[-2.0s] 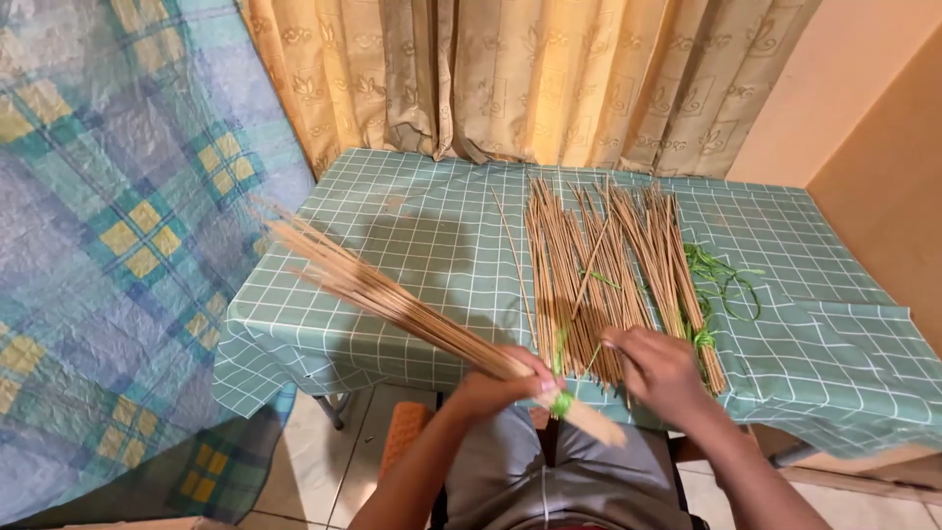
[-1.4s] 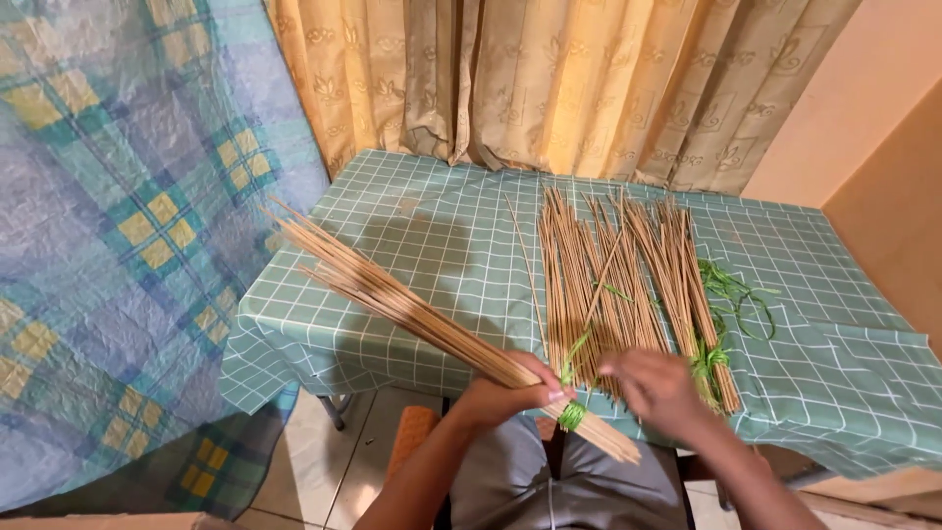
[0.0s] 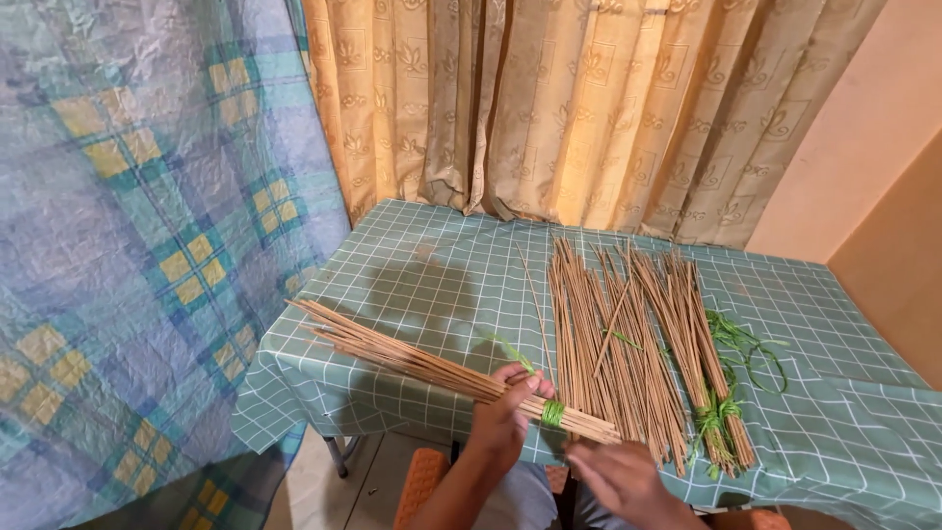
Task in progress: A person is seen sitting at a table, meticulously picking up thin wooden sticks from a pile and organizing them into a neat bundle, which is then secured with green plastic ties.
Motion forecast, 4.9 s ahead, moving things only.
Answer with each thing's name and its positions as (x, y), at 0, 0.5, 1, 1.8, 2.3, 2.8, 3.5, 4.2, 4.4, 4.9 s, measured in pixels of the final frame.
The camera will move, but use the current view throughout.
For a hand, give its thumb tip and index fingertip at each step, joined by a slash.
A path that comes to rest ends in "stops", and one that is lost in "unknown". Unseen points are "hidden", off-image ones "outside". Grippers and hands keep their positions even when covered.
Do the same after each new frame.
stick bundle tied with green plastic: (453, 377) (420, 367) (429, 367) (436, 358) (415, 347) (430, 342) (470, 346) (726, 319) (711, 331) (680, 336)
left hand: (543, 379)/(536, 378) (556, 401)/(550, 389) (560, 401)/(555, 387) (571, 399)/(570, 405) (577, 402)/(572, 405) (552, 388)/(549, 392) (572, 413)/(569, 424) (548, 400)/(551, 393) stops
right hand: (573, 460)/(568, 452) (608, 386)/(593, 385) (584, 404)/(581, 386) (570, 414)/(569, 398) (578, 412)/(573, 400) (588, 424)/(578, 413) (565, 479)/(564, 429) (718, 396)/(738, 378) (710, 403)/(724, 398) (672, 413)/(685, 411)

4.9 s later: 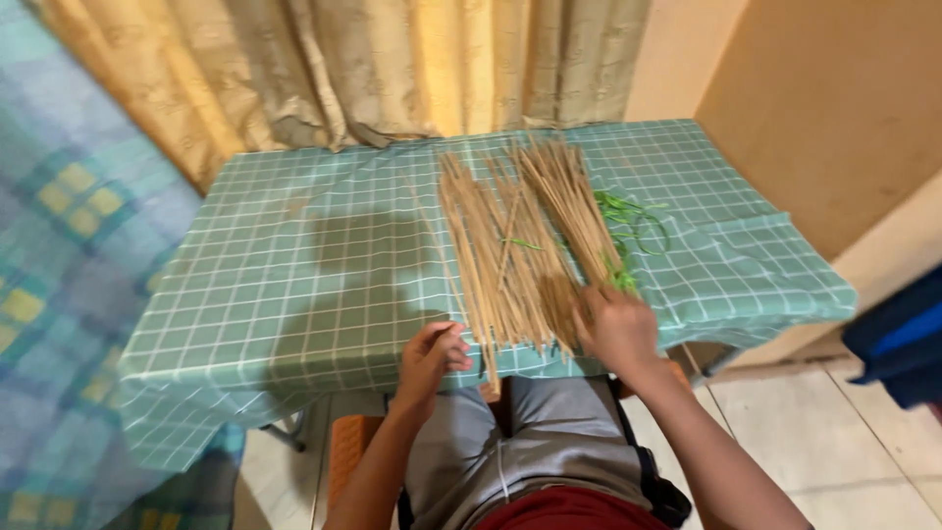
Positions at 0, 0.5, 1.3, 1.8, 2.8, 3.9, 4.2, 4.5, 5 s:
untied bunch of thin wooden sticks: hidden hidden (469, 290) (436, 274) (433, 295) (442, 289) (444, 291) (439, 283) (465, 279)
left hand: (456, 331)/(458, 325) (459, 329)/(464, 329) (477, 329)/(492, 334) (450, 317)/(463, 318) (459, 321)/(467, 323) (458, 340)/(448, 312) (443, 326)/(466, 324) (452, 326)/(471, 336) (468, 330)/(487, 348)
right hand: (575, 307)/(586, 302) (565, 327)/(563, 313) (489, 406)/(489, 401) (471, 452)/(460, 416) (526, 344)/(523, 339) (484, 419)/(485, 419) (464, 443)/(463, 426) (478, 415)/(487, 399) (481, 439)/(487, 389)

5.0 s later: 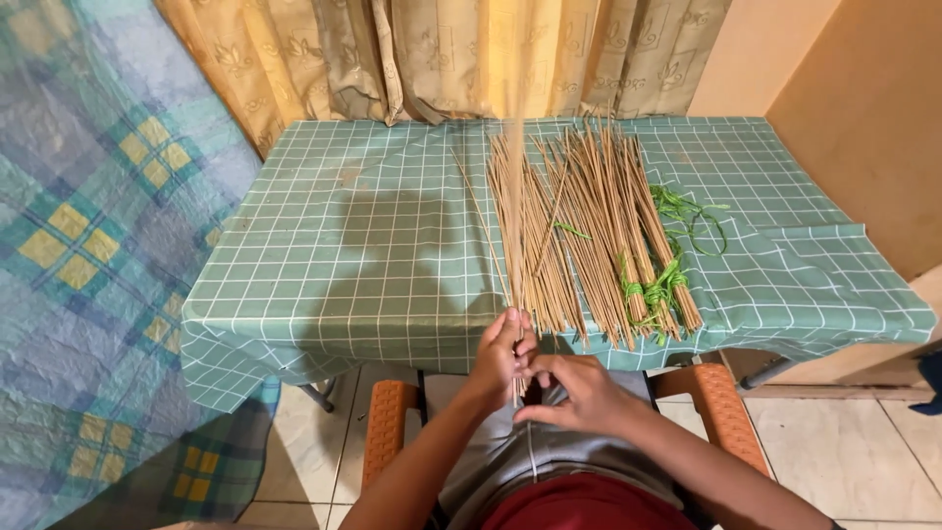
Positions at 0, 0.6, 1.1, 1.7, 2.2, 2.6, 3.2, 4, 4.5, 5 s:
untied bunch of thin wooden sticks: (517, 258) (466, 241) (485, 250) (495, 248) (477, 254) (484, 247) (466, 220) (499, 249) (508, 255) (481, 229)
left hand: (515, 309)/(532, 329) (480, 299)/(493, 308) (492, 303)/(504, 309) (485, 292)/(520, 293) (495, 299)/(508, 314) (476, 290)/(511, 314) (474, 294)/(498, 316) (501, 310)/(525, 325) (509, 310)/(521, 329) (499, 295)/(515, 318)
right hand: (519, 416)/(529, 370) (537, 357)/(528, 346) (574, 334)/(577, 335) (554, 360)/(557, 360) (513, 413)/(507, 396) (506, 412)/(514, 394) (593, 352)/(617, 353) (538, 366)/(536, 376) (514, 403)/(518, 415) (510, 449)/(523, 427)

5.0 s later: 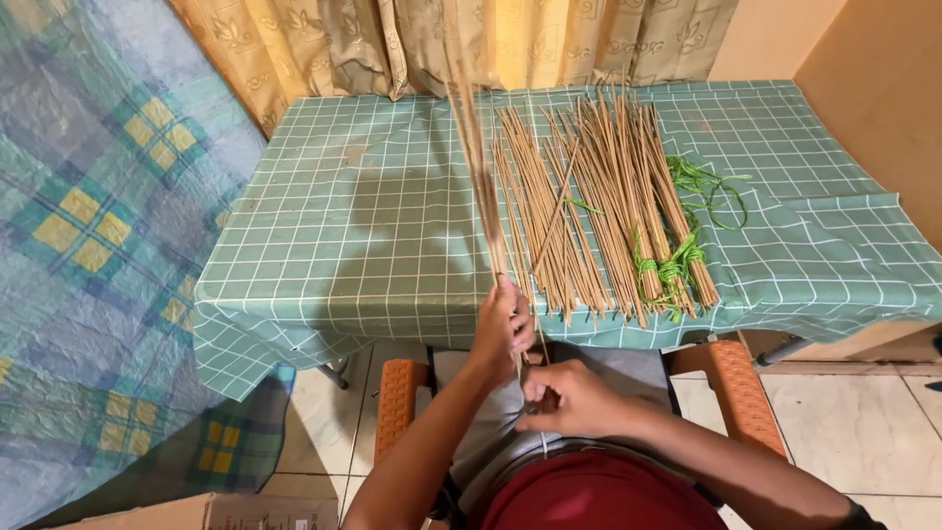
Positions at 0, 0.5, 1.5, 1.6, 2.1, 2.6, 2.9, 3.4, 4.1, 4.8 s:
untied bunch of thin wooden sticks: (487, 206) (508, 224) (509, 194) (505, 209) (503, 206) (508, 203) (510, 211) (500, 214) (488, 202) (514, 231)
left hand: (506, 274)/(523, 297) (509, 279)/(535, 303) (504, 248)/(525, 273) (501, 249)/(523, 271) (500, 250)/(522, 270) (510, 254)/(525, 274) (515, 255)/(529, 271) (505, 251)/(525, 262) (494, 247)/(516, 265) (495, 259)/(531, 290)
right hand: (517, 428)/(531, 406) (537, 362)/(549, 358) (534, 327)/(531, 288) (531, 312)/(530, 282) (547, 287)/(541, 287) (555, 268)/(548, 261) (536, 330)/(532, 326) (528, 332)/(537, 331) (581, 307)/(575, 328) (534, 385)/(547, 374)

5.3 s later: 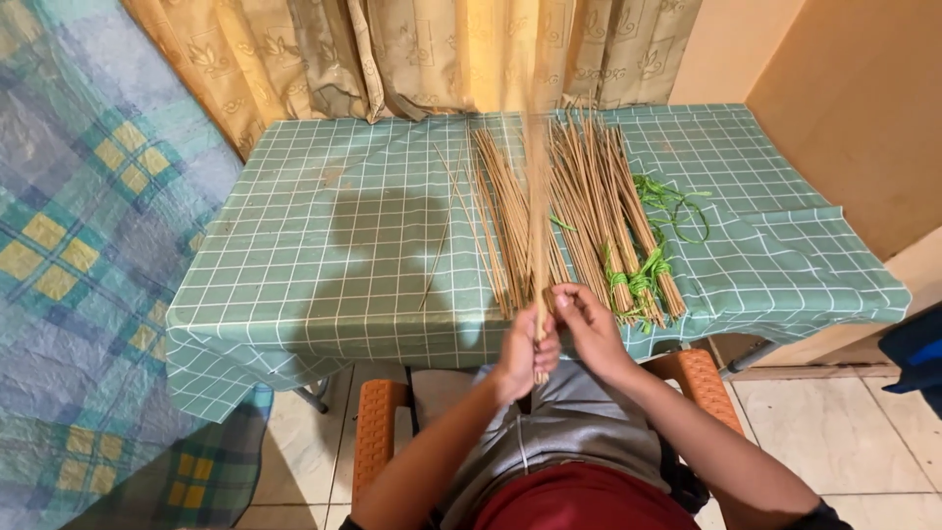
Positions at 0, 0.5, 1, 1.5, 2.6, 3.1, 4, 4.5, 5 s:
untied bunch of thin wooden sticks: (539, 228) (627, 234) (625, 209) (611, 224) (467, 249) (464, 251) (455, 255) (456, 253) (485, 248)
left hand: (533, 299)/(548, 326) (573, 309)/(587, 320) (400, 253)/(437, 265) (443, 248)/(489, 252) (469, 270)/(486, 285) (471, 263)/(496, 279) (455, 264)/(476, 282) (457, 265)/(482, 284) (495, 274)/(516, 289)
right hand: (559, 298)/(549, 292) (607, 283)/(594, 289) (611, 270)/(600, 289) (604, 279)/(593, 293) (547, 314)/(549, 311) (538, 344)/(542, 355) (516, 398)/(518, 378) (513, 397)/(513, 383) (504, 363)/(516, 335)

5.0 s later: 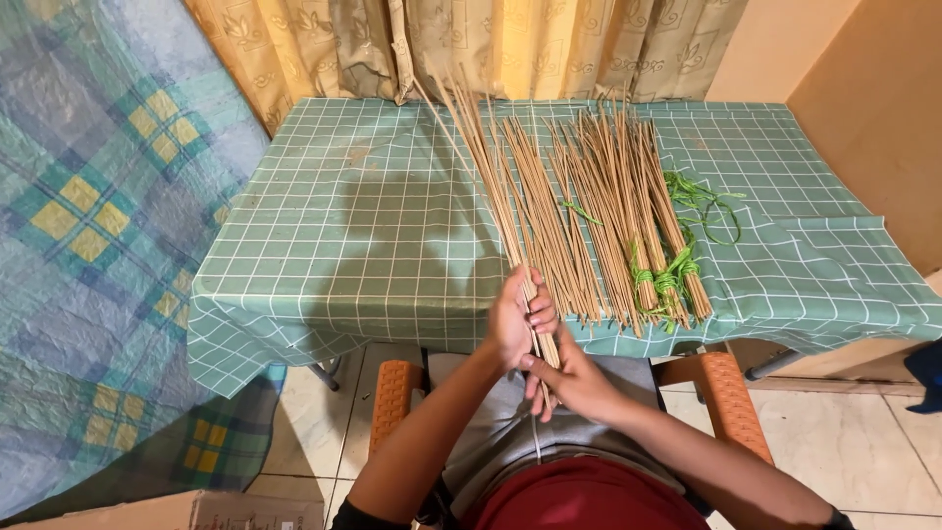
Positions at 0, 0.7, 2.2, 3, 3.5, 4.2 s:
untied bunch of thin wooden sticks: (509, 236) (499, 224) (506, 221) (511, 213) (504, 216) (512, 222)
left hand: (518, 262)/(538, 279) (502, 257)/(516, 281) (525, 265)/(526, 284) (508, 263)/(534, 293) (497, 259)/(519, 290) (505, 263)/(524, 293)
right hand: (522, 352)/(535, 325) (564, 316)/(575, 302) (528, 374)/(517, 353) (526, 381)/(530, 316) (593, 349)/(572, 297) (600, 305)/(590, 298)

